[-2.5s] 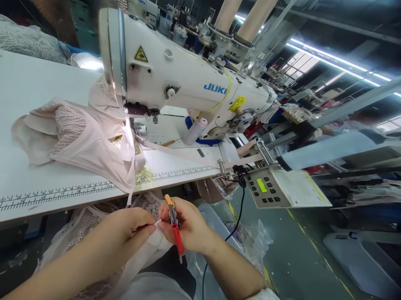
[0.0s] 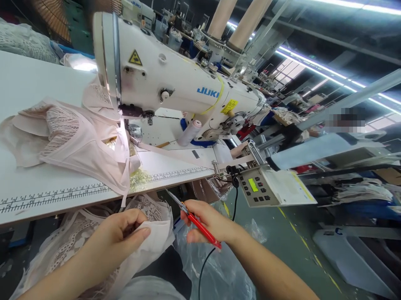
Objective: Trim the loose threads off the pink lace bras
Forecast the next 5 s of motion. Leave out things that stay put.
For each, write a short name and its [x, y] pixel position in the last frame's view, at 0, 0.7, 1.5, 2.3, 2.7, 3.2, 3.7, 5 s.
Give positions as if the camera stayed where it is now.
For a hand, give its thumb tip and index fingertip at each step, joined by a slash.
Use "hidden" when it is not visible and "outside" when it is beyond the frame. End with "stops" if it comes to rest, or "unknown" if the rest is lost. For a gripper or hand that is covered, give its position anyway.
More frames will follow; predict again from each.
scissors with red and orange handles: [193, 219] [180, 224] [187, 228] [189, 224] [160, 220] [95, 217] [81, 226] [90, 233]
pink lace bra: [128, 254] [123, 259] [121, 261] [121, 256] [111, 265] [58, 273] [64, 254] [70, 236]
left hand: [150, 226]/[141, 239] [154, 229]/[152, 232] [152, 235]/[148, 246] [151, 229]/[148, 240] [135, 221]/[133, 225] [51, 217]/[59, 207] [60, 219]/[71, 207] [51, 216]/[69, 202]
right hand: [182, 247]/[190, 223] [157, 235]/[166, 226] [180, 261]/[191, 227] [179, 242]/[194, 225] [133, 231]/[149, 222] [105, 215]/[105, 220] [105, 212]/[87, 208] [108, 217]/[89, 212]

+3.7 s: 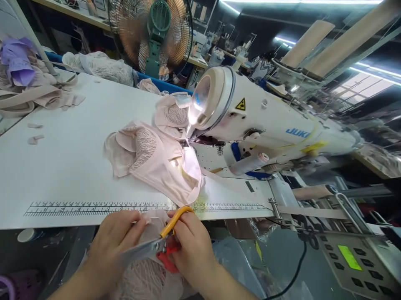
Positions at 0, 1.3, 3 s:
scissors with red and orange handles: [160, 245] [164, 254] [153, 251]
pink lace bra: [147, 271] [152, 251] [161, 293]
left hand: [138, 228]/[146, 219] [136, 225]/[148, 215] [166, 249]/[164, 229]
right hand: [177, 236]/[165, 228] [176, 240]/[162, 229] [162, 255]/[158, 229]

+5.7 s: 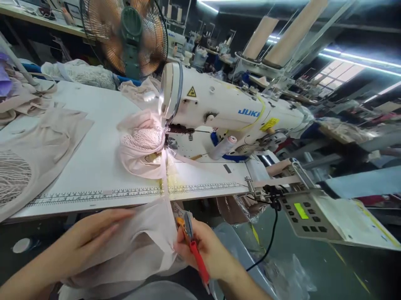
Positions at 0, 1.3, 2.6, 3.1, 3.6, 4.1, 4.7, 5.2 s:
scissors with red and orange handles: [192, 243] [186, 244] [190, 240] [190, 247] [214, 255] [197, 244] [211, 246] [232, 232]
pink lace bra: [135, 246] [106, 266] [158, 248] [156, 246] [170, 260] [172, 252] [175, 248] [194, 242]
right hand: [178, 248]/[185, 245] [181, 271]/[193, 242] [178, 246]/[185, 239] [179, 243]/[188, 244] [193, 251]/[202, 255] [190, 252]/[207, 249] [193, 248]/[200, 238] [208, 233]/[216, 218]

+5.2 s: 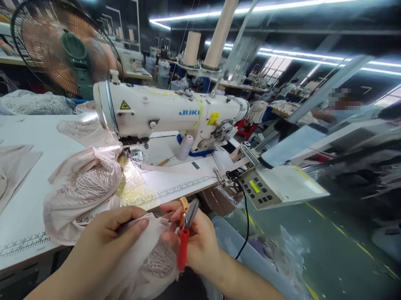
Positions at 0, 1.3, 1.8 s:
scissors with red and orange handles: [185, 230] [202, 268] [205, 270]
pink lace bra: [144, 254] [124, 274] [126, 275]
left hand: [149, 223]/[153, 225] [166, 249]/[162, 264] [167, 249]/[160, 264]
right hand: [162, 240]/[168, 221] [192, 299]/[208, 271] outside/[212, 273]

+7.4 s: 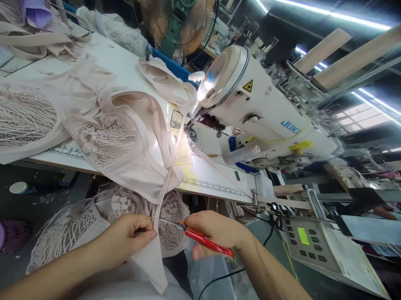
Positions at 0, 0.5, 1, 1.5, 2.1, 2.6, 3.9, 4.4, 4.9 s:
scissors with red and orange handles: [194, 235] [201, 222] [187, 221] [204, 238] [210, 236] [205, 238] [203, 244] [213, 260] [210, 257]
pink lace bra: [116, 250] [129, 249] [149, 239] [166, 230] [168, 231] [171, 231] [172, 237] [160, 235] [157, 234]
right hand: [188, 259]/[201, 236] [194, 248]/[196, 231] [184, 236]/[195, 228] [192, 243]/[193, 233] [198, 228]/[194, 231] [192, 231]/[203, 236] [191, 239]/[201, 241] [203, 281]/[210, 263] [196, 279]/[216, 263]

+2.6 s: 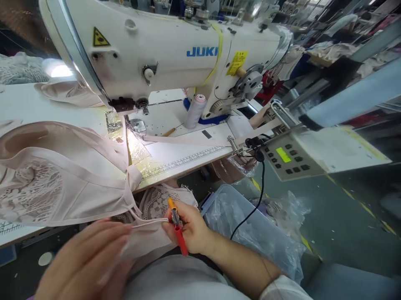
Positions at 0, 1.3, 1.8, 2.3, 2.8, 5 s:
scissors with red and orange handles: [177, 227] [175, 235] [197, 240] [195, 238] [199, 229] [118, 170]
pink lace bra: [141, 242] [139, 248] [128, 254] [128, 253] [127, 254] [102, 262]
pink lace bra: [60, 175] [60, 175] [60, 175] [60, 175] [60, 175] [36, 189]
right hand: [161, 229]/[176, 225] [158, 240]/[173, 233] [186, 269]/[198, 242] [186, 267]/[202, 240] [178, 246]/[200, 231] [102, 189]/[116, 178]

